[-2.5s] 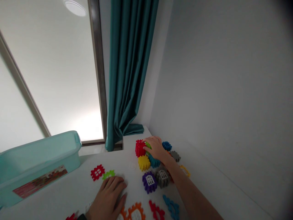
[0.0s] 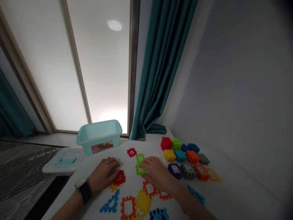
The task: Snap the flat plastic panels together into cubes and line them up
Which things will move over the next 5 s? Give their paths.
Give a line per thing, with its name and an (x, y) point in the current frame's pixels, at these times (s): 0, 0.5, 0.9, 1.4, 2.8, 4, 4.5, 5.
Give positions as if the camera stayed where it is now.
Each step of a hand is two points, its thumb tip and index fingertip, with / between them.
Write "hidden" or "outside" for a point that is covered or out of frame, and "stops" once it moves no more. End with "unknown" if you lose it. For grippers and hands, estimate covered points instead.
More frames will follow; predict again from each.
yellow square panel: (114, 186) (112, 182) (119, 176) (115, 165) (138, 182) (137, 182) stops
red window panel: (119, 178) (119, 178) (125, 176) (131, 184) stops
left hand: (117, 173)/(120, 170) (113, 190)/(118, 170) (116, 184)/(123, 167) (110, 172)/(115, 160) (130, 185)/(133, 185) (133, 194)/(134, 175) stops
right hand: (143, 176)/(139, 171) (144, 188)/(138, 184) (145, 191)/(138, 190) (147, 188)/(140, 188) (145, 190)/(141, 183) (146, 192)/(142, 180) (145, 191)/(141, 180) (145, 192)/(137, 177)

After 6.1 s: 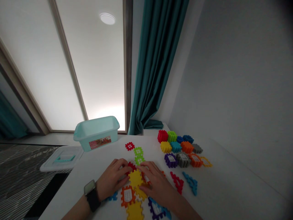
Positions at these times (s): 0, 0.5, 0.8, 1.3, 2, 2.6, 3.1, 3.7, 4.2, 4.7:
yellow square panel: (136, 178) (136, 178) (138, 173) (134, 170) (134, 174) (140, 167) (145, 157) (166, 144) stops
left hand: (127, 176)/(133, 172) (128, 172)/(131, 172) (132, 181)/(132, 175) (127, 170)/(129, 171) (127, 170)/(129, 171) (133, 176)/(135, 163) (140, 164)/(142, 153) (163, 149)/(163, 142) stops
right hand: (145, 189)/(136, 169) (140, 190)/(139, 173) (140, 184)/(142, 168) (142, 180)/(140, 171) (144, 180)/(137, 176) (148, 173)/(142, 170) (157, 162)/(152, 159) (186, 152)/(182, 148) stops

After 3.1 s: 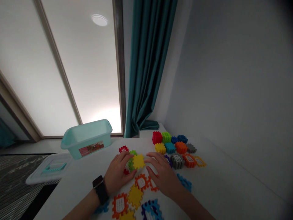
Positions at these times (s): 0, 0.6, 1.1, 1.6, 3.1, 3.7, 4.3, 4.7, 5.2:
yellow square panel: (138, 161) (160, 146) stops
left hand: (133, 170)/(135, 158) (157, 152)/(157, 144) (159, 149)/(159, 144) (159, 150)/(159, 145) (160, 153)/(161, 145) (150, 164)/(152, 161) (147, 191)/(146, 180) (145, 186)/(147, 175) (139, 191)/(143, 178)
right hand: (150, 167)/(145, 164) (179, 154)/(175, 150) (181, 155)/(176, 150) (180, 155)/(175, 151) (177, 158)/(172, 153) (170, 161)/(165, 158) (165, 168)/(159, 166) (163, 169)/(158, 168) (148, 191)/(145, 187)

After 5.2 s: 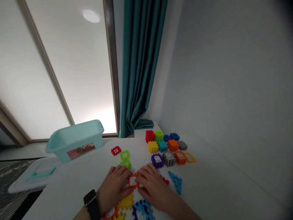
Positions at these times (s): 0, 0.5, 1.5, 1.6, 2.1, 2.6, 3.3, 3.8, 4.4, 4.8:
orange panel with white window: (133, 181) (133, 176) (126, 171) (127, 171) (129, 173) (131, 173) (127, 171) (127, 170) stops
left hand: (130, 190)/(134, 178) (130, 186)/(133, 172) (122, 181)/(125, 165) (124, 181)/(125, 165) (126, 184)/(128, 166) (126, 177)/(131, 173) (127, 180)/(124, 165) (126, 178)/(123, 164) (123, 178)/(123, 162) (123, 177)/(124, 165)
right hand: (139, 190)/(136, 187) (141, 184)/(136, 179) (136, 177)/(126, 169) (137, 176)/(128, 169) (135, 173)/(130, 172) (136, 170)/(133, 171) (134, 177)/(129, 169) (135, 177)/(128, 170) (136, 175)/(127, 171) (135, 174)/(128, 169)

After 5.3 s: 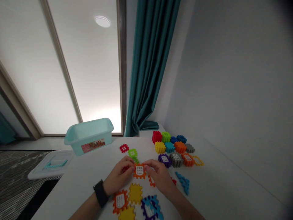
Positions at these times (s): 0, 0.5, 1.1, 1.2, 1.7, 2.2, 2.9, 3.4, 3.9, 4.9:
orange panel with white window: (140, 170) (139, 171) (140, 169) (140, 170) (137, 166) (139, 166) (151, 165) (176, 163) (189, 157) (188, 157)
left hand: (135, 166)/(136, 173) (135, 166)/(133, 176) (137, 169)/(134, 175) (136, 170)/(134, 177) (134, 174)/(134, 162) (136, 173)/(135, 162) (150, 173)/(147, 163) (168, 169)/(170, 162) (166, 169)/(168, 171) (165, 170)/(166, 175)
right hand: (144, 165)/(141, 167) (144, 164)/(141, 170) (144, 168)/(143, 171) (145, 169)/(142, 172) (146, 171)/(141, 167) (143, 173)/(140, 167) (158, 172)/(153, 167) (182, 170)/(178, 164) (197, 160)/(191, 155) (193, 161)/(188, 157)

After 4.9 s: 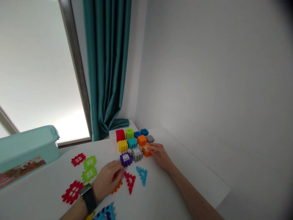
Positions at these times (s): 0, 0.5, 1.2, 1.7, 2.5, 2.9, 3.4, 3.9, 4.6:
orange panel with white window: (117, 186) (117, 186) (117, 186) (116, 182) (102, 178) (90, 178) (93, 182) (92, 181) (98, 183)
left hand: (123, 171)/(125, 175) (122, 171)/(125, 175) (123, 171)/(125, 175) (116, 181)/(115, 179) (89, 193)/(93, 188) (71, 195)/(73, 195) (79, 199)/(83, 179) (79, 198)/(82, 177) (81, 199)/(86, 182)
right hand: (151, 151)/(147, 148) (151, 151)/(147, 149) (152, 152)/(147, 150) (139, 167)/(132, 166) (115, 187)/(103, 186) (90, 192)/(85, 173) (90, 196)/(88, 179) (91, 191)/(85, 181) (96, 181)/(93, 182)

